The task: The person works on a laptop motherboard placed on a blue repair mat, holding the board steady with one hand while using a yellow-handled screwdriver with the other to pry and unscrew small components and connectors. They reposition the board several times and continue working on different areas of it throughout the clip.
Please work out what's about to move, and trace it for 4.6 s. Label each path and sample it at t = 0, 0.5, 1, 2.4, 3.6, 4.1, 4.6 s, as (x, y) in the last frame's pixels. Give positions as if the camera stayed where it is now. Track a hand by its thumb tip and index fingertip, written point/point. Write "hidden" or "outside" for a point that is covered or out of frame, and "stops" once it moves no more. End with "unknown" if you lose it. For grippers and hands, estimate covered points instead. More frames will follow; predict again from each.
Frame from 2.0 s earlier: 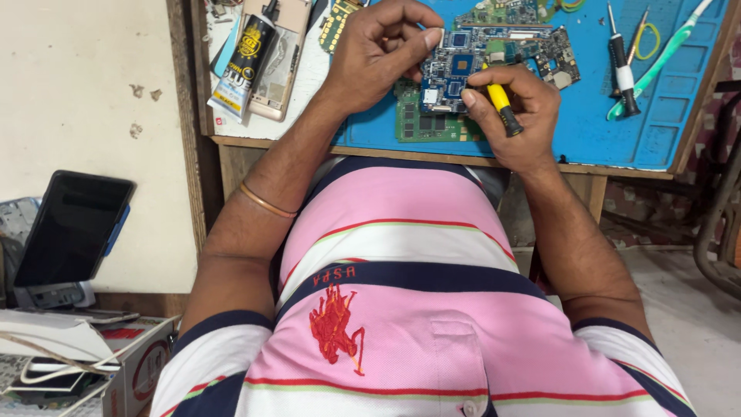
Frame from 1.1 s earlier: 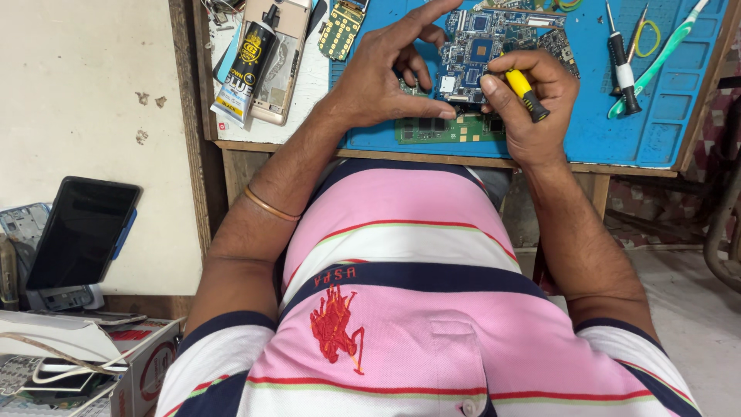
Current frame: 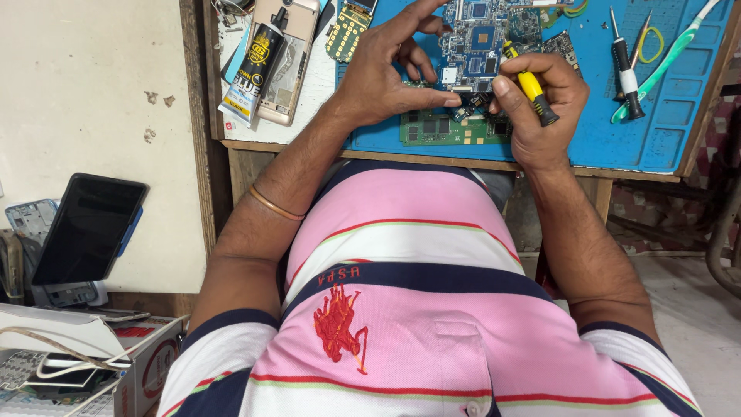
yellow-handled screwdriver: (531, 88) (533, 87) (531, 88) (522, 95) (519, 95) (519, 93) (507, 93)
left hand: (451, 110)/(437, 0) (452, 109)/outside (453, 109)/outside (435, 88)/(438, 5) (436, 88)/(440, 5) (442, 86)/outside (441, 77)/(449, 3)
right hand: (499, 81)/(509, 69) (503, 79)/(509, 69) (499, 82)/(508, 70) (486, 90)/(496, 76) (484, 92)/(495, 77) (487, 87)/(497, 75) (475, 89)/(483, 74)

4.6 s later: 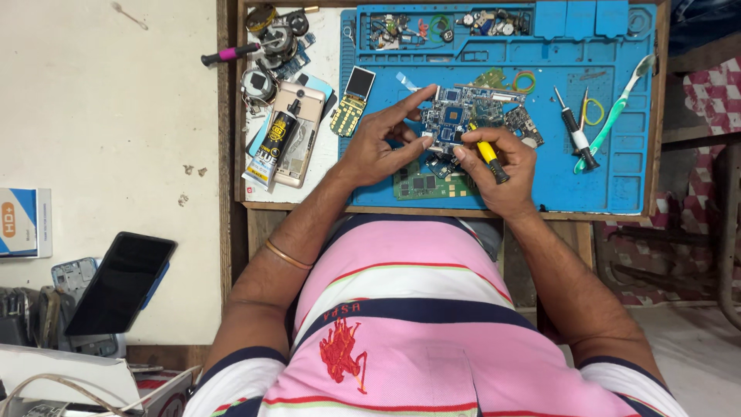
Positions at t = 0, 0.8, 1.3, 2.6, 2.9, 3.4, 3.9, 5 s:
blue laptop motherboard: (460, 115) (460, 121) (463, 118) (448, 123) (446, 124) (447, 121) (457, 110) (453, 116)
yellow-handled screwdriver: (489, 154) (475, 161) (482, 155) (478, 157) (479, 156) (483, 153) (493, 143) (485, 148)
left hand: (429, 144)/(430, 88) (423, 140)/(439, 93) (427, 139)/(437, 94) (417, 116)/(430, 101) (418, 116)/(428, 104) (419, 118)/(426, 95) (440, 170)/(431, 83) (435, 165)/(432, 84)

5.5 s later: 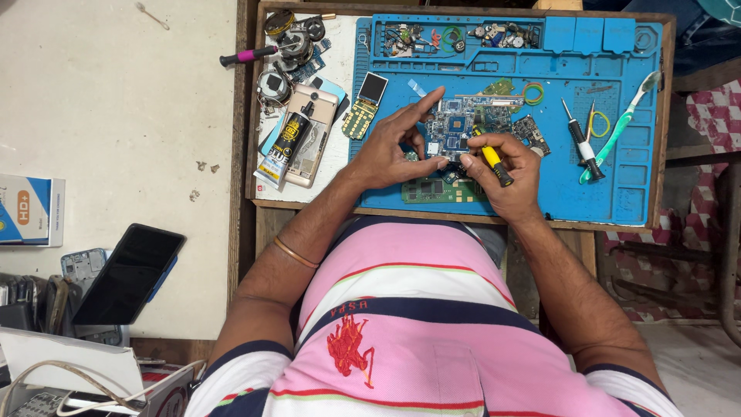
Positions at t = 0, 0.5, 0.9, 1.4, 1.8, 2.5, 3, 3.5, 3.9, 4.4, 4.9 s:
left hand: (445, 169)/(441, 88) (445, 171)/(442, 91) (446, 170)/(444, 93) (446, 170)/(441, 90) (445, 166)/(442, 98) (445, 166)/(448, 104) (433, 123)/(445, 96) (430, 117)/(448, 98) (434, 119)/(449, 99) (438, 125)/(449, 102) (429, 113)/(446, 93)

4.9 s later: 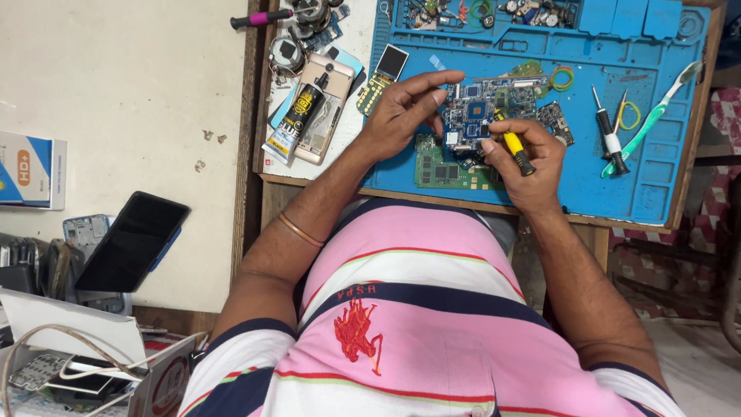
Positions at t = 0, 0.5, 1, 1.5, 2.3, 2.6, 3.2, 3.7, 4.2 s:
blue laptop motherboard: (482, 107) (480, 111) (478, 115) (473, 114) (474, 116) (474, 117) (473, 117) (469, 119) (465, 121)
yellow-handled screwdriver: (514, 145) (512, 149) (510, 151) (508, 149) (507, 149) (507, 149) (506, 149) (503, 151) (496, 155)
left hand: (445, 93)/(464, 72) (446, 98)/(463, 82) (449, 102)/(457, 91) (444, 100)/(461, 89) (446, 105)/(459, 91) (447, 106)/(458, 92) (448, 108)/(457, 95) (448, 109)/(450, 103) (448, 107)/(444, 106)
right hand: (487, 144)/(494, 128) (485, 147)/(492, 132) (483, 150)/(489, 135) (482, 147)/(487, 132) (481, 149)/(486, 133) (481, 148)/(486, 133) (480, 149)/(485, 133) (475, 151)/(480, 135) (470, 154)/(473, 139)

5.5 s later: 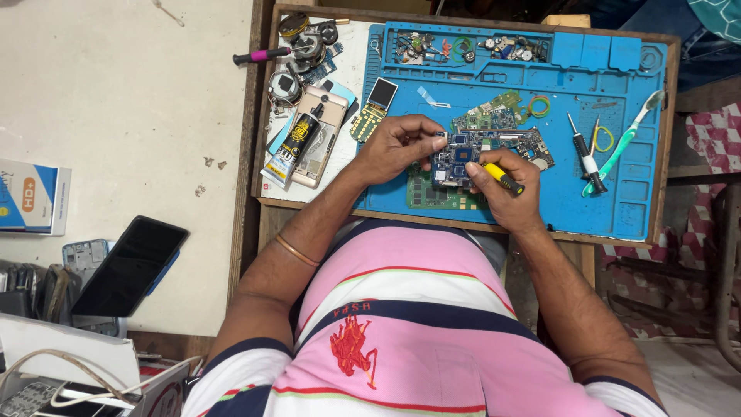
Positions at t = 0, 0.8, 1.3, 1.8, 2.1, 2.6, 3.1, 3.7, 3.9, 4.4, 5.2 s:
left hand: (443, 143)/(449, 138) (444, 135)/(446, 138) (444, 136)/(446, 139) (445, 138)/(447, 141) (445, 137)/(449, 139) (438, 139)/(445, 141) (442, 144)/(435, 147) (446, 147)/(430, 152) (446, 148)/(428, 153) (441, 133)/(451, 130) (440, 140)/(451, 133)

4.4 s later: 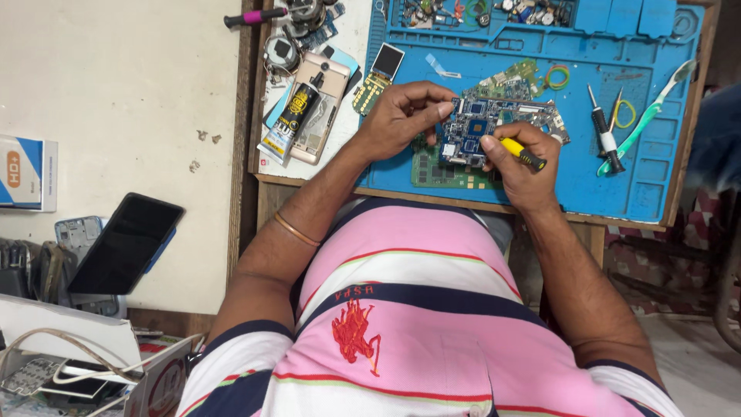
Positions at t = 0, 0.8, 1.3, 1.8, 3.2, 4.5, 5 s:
blue laptop motherboard: (483, 124) (478, 130) (475, 129) (476, 129) (474, 125) (475, 103) (476, 103)
left hand: (448, 106)/(459, 103) (447, 114)/(459, 106) (446, 114)/(457, 107) (450, 115)/(456, 108) (448, 108)/(452, 113) (444, 104)/(451, 71) (451, 115)/(455, 69)

